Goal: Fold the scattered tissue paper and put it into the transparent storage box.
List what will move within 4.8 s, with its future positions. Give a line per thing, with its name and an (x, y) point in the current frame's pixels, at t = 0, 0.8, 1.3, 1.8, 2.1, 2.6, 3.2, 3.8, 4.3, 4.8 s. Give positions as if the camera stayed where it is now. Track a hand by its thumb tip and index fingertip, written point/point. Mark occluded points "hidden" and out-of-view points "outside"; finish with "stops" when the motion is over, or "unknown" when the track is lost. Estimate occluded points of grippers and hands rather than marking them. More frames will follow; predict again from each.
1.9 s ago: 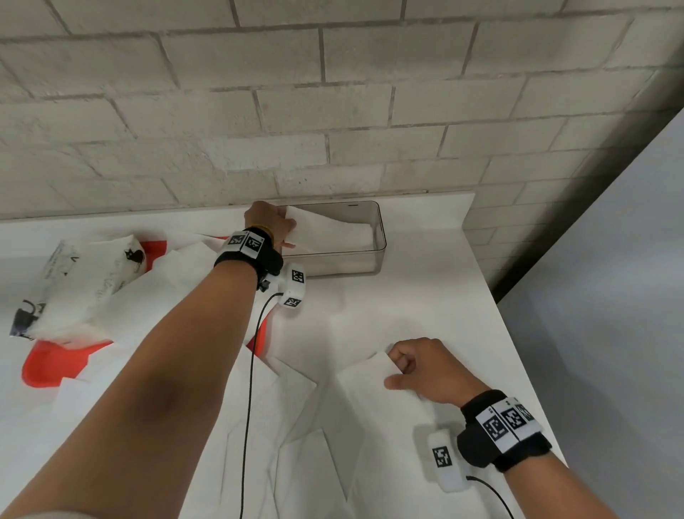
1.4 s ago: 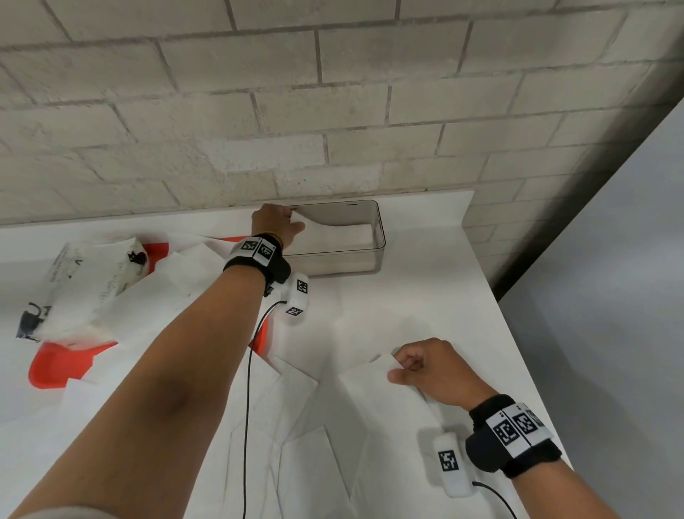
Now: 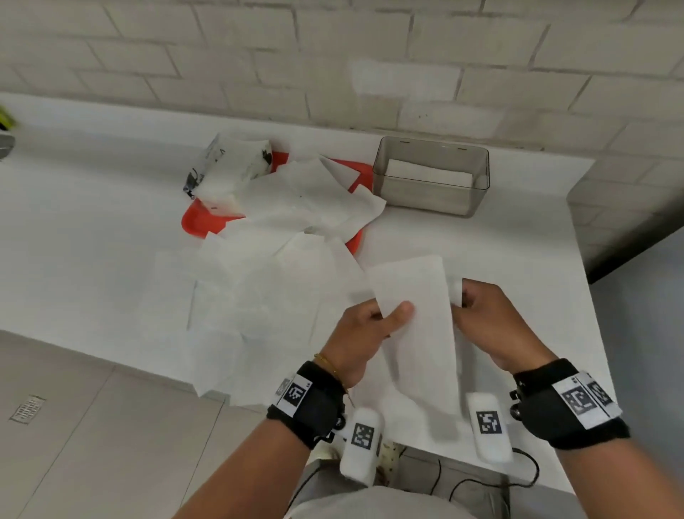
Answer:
white tissue paper: (419, 326) (404, 321) (409, 330) (368, 319) (364, 317) (406, 258) (434, 263) (436, 244) (436, 259) (445, 264)
left hand: (409, 305)/(411, 307) (299, 362)/(288, 335) (290, 370)/(278, 360) (315, 323)/(323, 302) (334, 317)/(344, 304) (374, 277)/(366, 259) (403, 270)/(397, 257) (404, 244)/(397, 234) (406, 265)/(401, 255) (412, 275)/(412, 256)
right hand: (427, 299)/(422, 299) (409, 302)/(410, 297) (411, 311)/(414, 306) (387, 282)/(368, 276) (395, 280)/(366, 280) (425, 257)/(428, 243) (459, 275)/(460, 262) (472, 261)/(471, 243) (459, 273)/(465, 263) (454, 282)/(465, 268)

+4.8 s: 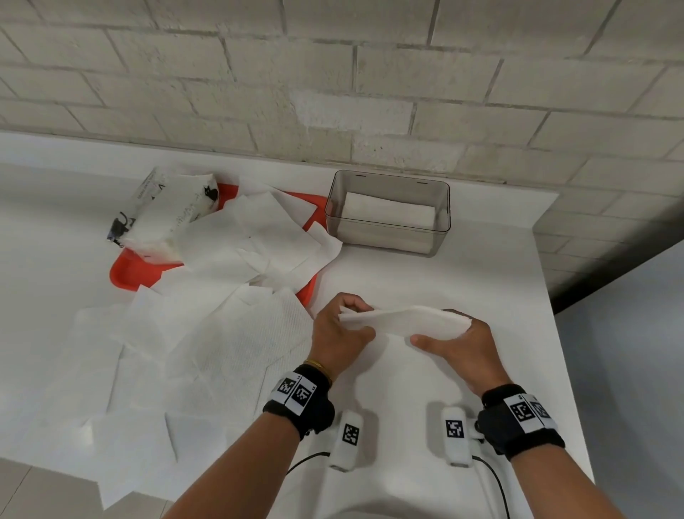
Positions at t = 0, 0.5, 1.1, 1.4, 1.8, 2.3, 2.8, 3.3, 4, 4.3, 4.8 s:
white tissue paper: (404, 321) (406, 322) (400, 327) (400, 242) (377, 189) (379, 204) (365, 205) (380, 290) stops
left hand: (368, 333)/(368, 313) (362, 327)/(367, 316) (351, 318)/(344, 295) (295, 307)/(295, 301) (245, 335)/(245, 331) (252, 347)/(253, 335) (258, 350)/(242, 319) (280, 353)/(259, 321) (236, 350)/(212, 332) (161, 430)/(106, 427) (145, 467)/(74, 466)
right hand: (414, 341)/(426, 323) (418, 338)/(431, 321) (433, 318)/(429, 312) (440, 239)/(440, 233) (410, 195)/(426, 197) (422, 211)/(429, 197) (396, 220)/(416, 212) (401, 236)/(391, 237) (380, 334)/(378, 302) (299, 370)/(305, 315) (303, 328)/(313, 323)

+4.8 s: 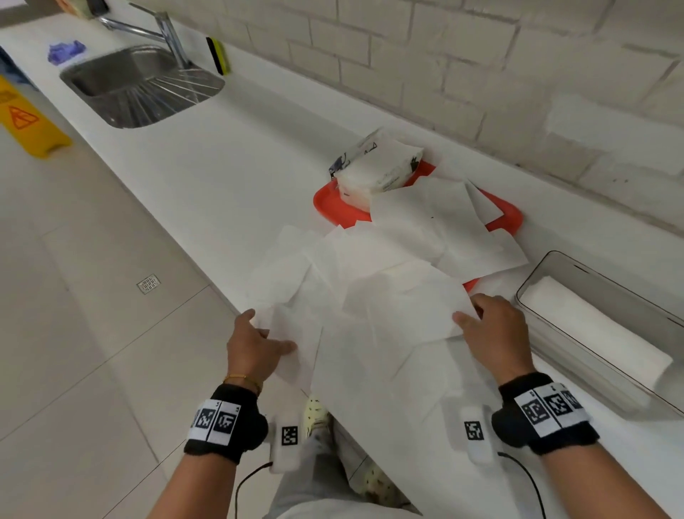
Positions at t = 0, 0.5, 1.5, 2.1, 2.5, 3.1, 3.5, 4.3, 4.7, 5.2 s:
white tissue paper: (422, 310) (428, 359) (384, 311) (359, 300) (320, 275) (362, 288) (375, 295) (388, 318) (392, 315) (396, 321)
left hand: (296, 344)/(254, 315) (308, 335)/(319, 324) (288, 261)/(264, 253) (273, 234)/(269, 242) (308, 252)/(316, 256) (341, 283)/(352, 267) (342, 297)/(339, 286) (355, 322)/(355, 309) (356, 319)/(366, 305) (360, 301)/(367, 292)
right hand: (457, 313)/(467, 314) (456, 378)/(457, 370) (392, 303)/(403, 299) (372, 290)/(368, 249) (358, 266)/(353, 254) (406, 266)/(399, 259) (409, 317)/(430, 302) (408, 333)/(410, 319) (411, 332)/(412, 315) (427, 323)/(426, 310)

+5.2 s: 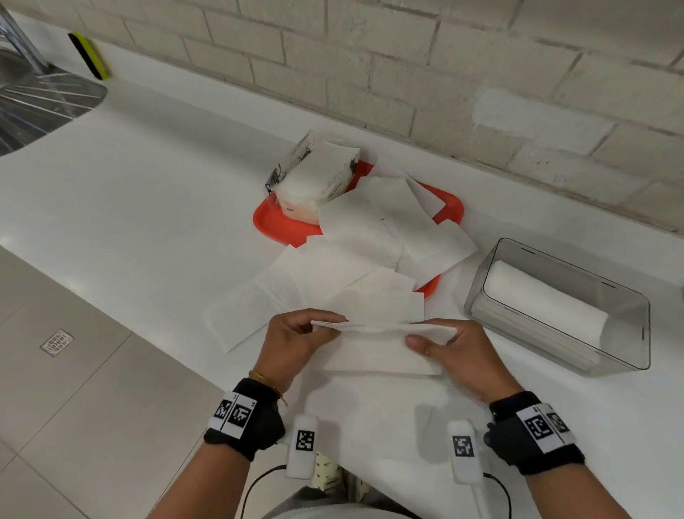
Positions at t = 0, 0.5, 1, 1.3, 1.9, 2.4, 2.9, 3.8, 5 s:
white tissue paper: (381, 347) (553, 285) (546, 300) (542, 301) (548, 304) stops
white tissue paper: hidden hidden hidden hidden (437, 402) (435, 402) (443, 350) (386, 328) (451, 334)
left hand: (336, 331)/(343, 322) (351, 341)/(355, 329) (358, 343)/(367, 335) (359, 344)/(368, 335) (412, 412)/(416, 362) (415, 392)/(412, 383) (388, 313)/(391, 317) (368, 279)/(404, 292) (321, 271)/(330, 280)
right hand: (411, 340)/(406, 326) (594, 287)/(612, 302) (588, 305)/(613, 306) (572, 312)/(604, 310) (458, 414)/(456, 378) (457, 429)/(466, 412) (494, 388)/(498, 372) (427, 320)/(402, 313) (455, 349)/(446, 332)

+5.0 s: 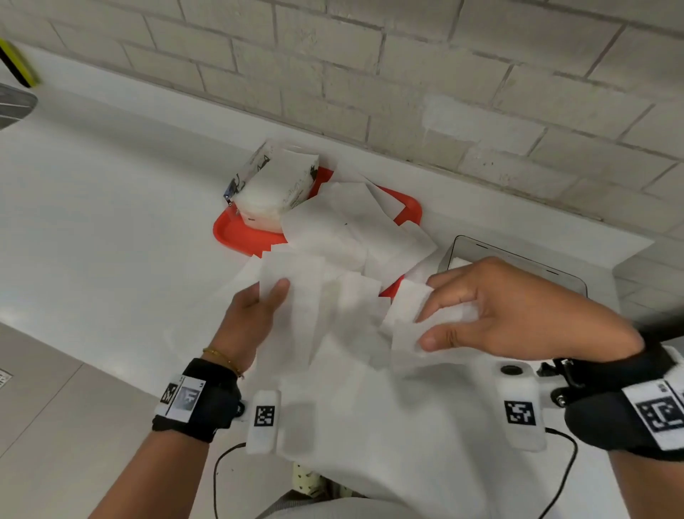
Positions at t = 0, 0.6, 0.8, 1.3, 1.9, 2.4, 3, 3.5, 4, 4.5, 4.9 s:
white tissue paper: (417, 332) (356, 357) (357, 360) (359, 345) (353, 338) (351, 340) (355, 345) (357, 339) (497, 283) (508, 290) (498, 289)
left hand: (287, 281)/(297, 288) (328, 285)/(360, 310) (346, 299)/(371, 322) (351, 307)/(369, 326) (326, 347)/(319, 333) (314, 358)/(315, 340) (319, 350)/(322, 340) (325, 345)/(324, 335) (309, 326)/(312, 315) (299, 327)/(301, 319) (297, 322)/(299, 314)
right hand: (420, 346)/(411, 330) (359, 312)/(358, 297) (352, 314)/(352, 307) (356, 301)/(356, 291) (398, 325)/(394, 313) (374, 362)/(382, 338) (375, 355)/(381, 342) (380, 346)/(380, 334) (528, 285)/(530, 281) (535, 288)/(546, 289) (516, 296)/(551, 286)

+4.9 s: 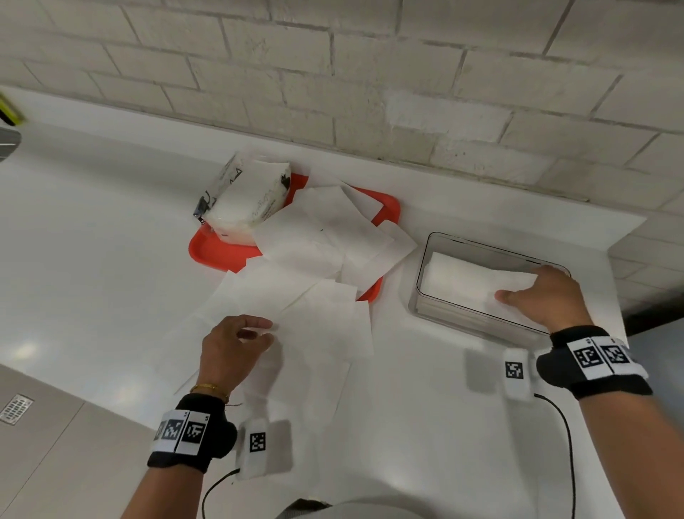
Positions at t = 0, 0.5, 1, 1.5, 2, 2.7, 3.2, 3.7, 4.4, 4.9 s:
white tissue paper: (337, 326) (337, 326) (333, 329) (327, 315) (288, 367) (314, 372) (307, 371) (314, 382) (301, 373) (273, 368)
left hand: (271, 336)/(272, 328) (273, 349)/(264, 329) (213, 347)/(167, 317) (154, 320)/(150, 325) (258, 361)/(254, 356) (235, 305)/(209, 283) (239, 300)/(222, 283) (234, 298)/(224, 290) (173, 265)/(178, 270) (207, 327)/(238, 316)
right hand: (498, 291)/(535, 277) (352, 337)/(365, 308) (356, 326)/(371, 308) (345, 314)/(345, 307) (287, 344)/(290, 331) (320, 365)/(323, 356) (316, 366)/(322, 357) (319, 376)/(321, 367) (307, 374)/(309, 360) (290, 319)/(298, 291)

